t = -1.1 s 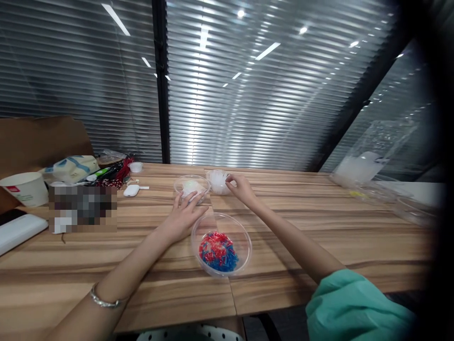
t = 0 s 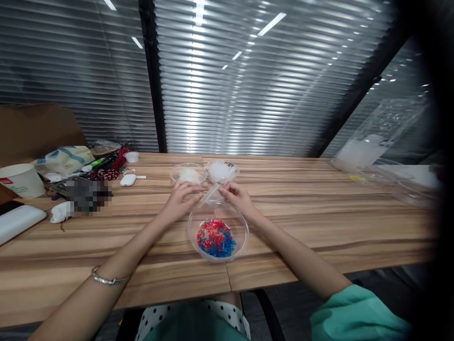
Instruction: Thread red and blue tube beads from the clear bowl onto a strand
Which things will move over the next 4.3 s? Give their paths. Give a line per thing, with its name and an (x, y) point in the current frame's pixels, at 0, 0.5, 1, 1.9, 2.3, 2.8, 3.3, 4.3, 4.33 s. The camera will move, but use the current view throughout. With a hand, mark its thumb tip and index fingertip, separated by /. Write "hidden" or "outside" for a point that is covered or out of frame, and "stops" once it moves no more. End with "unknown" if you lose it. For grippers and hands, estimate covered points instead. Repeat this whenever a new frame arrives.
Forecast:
small clear plastic bag: (211, 193) (206, 203) (206, 200) (208, 198) (209, 199) (210, 199) (214, 200) stops
left hand: (203, 196)/(206, 191) (209, 205)/(208, 207) (208, 202)/(206, 206) (210, 203)/(209, 207) (212, 206)/(206, 210) (211, 209)/(208, 211) (213, 211)/(218, 197) (216, 216)/(216, 193) (216, 216)/(216, 193)
right hand: (221, 188)/(224, 196) (213, 202)/(208, 198) (210, 205)/(211, 204) (208, 208)/(208, 209) (208, 206)/(214, 212) (210, 206)/(208, 195) (214, 197)/(206, 194) (208, 202)/(203, 197) (208, 202)/(204, 198)

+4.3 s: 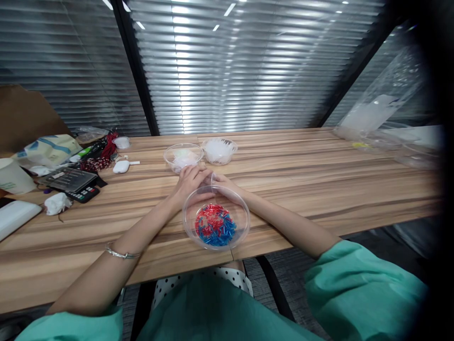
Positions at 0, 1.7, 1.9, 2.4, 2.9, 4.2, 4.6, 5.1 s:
small clear plastic bag: (212, 183) (207, 181) (201, 179) (200, 183) (195, 174) (202, 191) stops
left hand: (215, 195)/(213, 173) (206, 179)/(206, 175) (207, 181)/(207, 176) (211, 185)/(208, 178) (201, 172)/(198, 169) (209, 199)/(202, 188) (211, 202)/(205, 192) (211, 198)/(205, 189)
right hand: (205, 182)/(201, 179) (217, 169)/(213, 167) (219, 175)/(215, 175) unknown

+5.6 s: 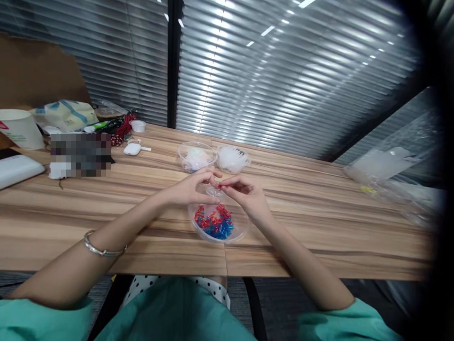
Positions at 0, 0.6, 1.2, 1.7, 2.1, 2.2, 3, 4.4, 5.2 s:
left hand: (220, 202)/(215, 192) (219, 201)/(216, 191) (219, 202)/(214, 190) (220, 196)/(215, 189) (221, 194)/(217, 187) (221, 194)/(216, 187) (220, 185)/(217, 176) (227, 198)/(226, 184) (222, 196)/(220, 183)
right hand: (222, 188)/(221, 185) (222, 187)/(222, 184) (224, 187)/(220, 183) (226, 185)/(219, 180) (228, 183)/(219, 177) (227, 183)/(219, 177) (228, 202)/(216, 209) (225, 215)/(209, 220) (229, 183)/(230, 178)

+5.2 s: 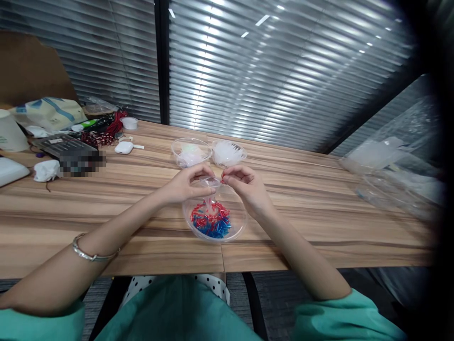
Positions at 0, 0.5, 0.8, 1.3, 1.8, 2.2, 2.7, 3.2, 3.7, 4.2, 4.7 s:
red tube beads: hidden hidden hidden hidden hidden hidden hidden hidden (222, 175) (218, 184) hidden
left hand: (216, 192)/(215, 179) (216, 198)/(222, 181) (217, 197)/(223, 178) (211, 175)/(212, 168) (217, 180)/(216, 173) (217, 180)/(217, 176) (218, 183)/(218, 178) (217, 185)/(215, 176) (219, 194)/(216, 181) (218, 201)/(215, 187) (218, 200)/(218, 185)
right hand: (223, 179)/(224, 174) (220, 182)/(221, 177) (219, 181)/(218, 177) (232, 185)/(220, 187) (226, 206)/(216, 210) (214, 221)/(212, 220) (221, 213)/(211, 220) (216, 191)/(211, 191) (223, 177)/(222, 173) (221, 182)/(218, 178) (222, 182)/(216, 178)

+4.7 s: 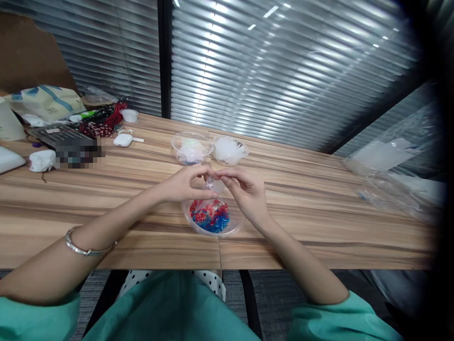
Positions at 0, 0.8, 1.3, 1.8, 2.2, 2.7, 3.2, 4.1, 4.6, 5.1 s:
small clear plastic bag: (213, 190) (213, 189) (206, 188) (207, 193) (210, 191) (210, 192) (210, 192) (206, 190) (206, 191) (205, 185)
left hand: (217, 196)/(218, 181) (219, 197)/(220, 179) (217, 193)/(212, 181) (220, 203)/(216, 192) (219, 195)/(218, 187) (219, 197)/(218, 189) (220, 199)/(219, 189) (212, 198)/(211, 181) (212, 197)/(212, 184) (210, 185)/(210, 179)
right hand: (222, 178)/(216, 174) (225, 177)/(215, 171) (221, 193)/(217, 183) (215, 213)/(215, 210) (219, 213)/(216, 217) (222, 213)/(210, 218) unknown

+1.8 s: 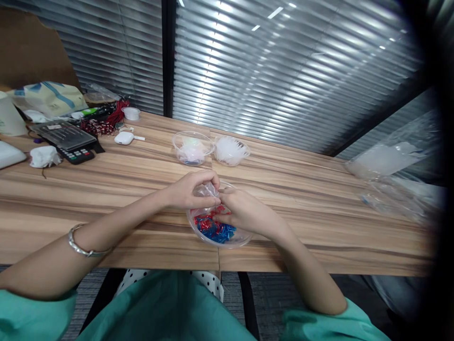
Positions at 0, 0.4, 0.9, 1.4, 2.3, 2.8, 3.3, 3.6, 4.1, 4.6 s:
left hand: (220, 203)/(217, 193) (219, 195)/(218, 187) (219, 198)/(218, 189) (220, 199)/(219, 189) (213, 198)/(212, 181) (212, 197)/(212, 184) (210, 185)/(211, 179) (217, 191)/(216, 186) (221, 195)/(218, 190) (211, 183)/(211, 171)
right hand: (215, 213)/(215, 211) (219, 214)/(216, 217) (222, 214)/(210, 218) unknown

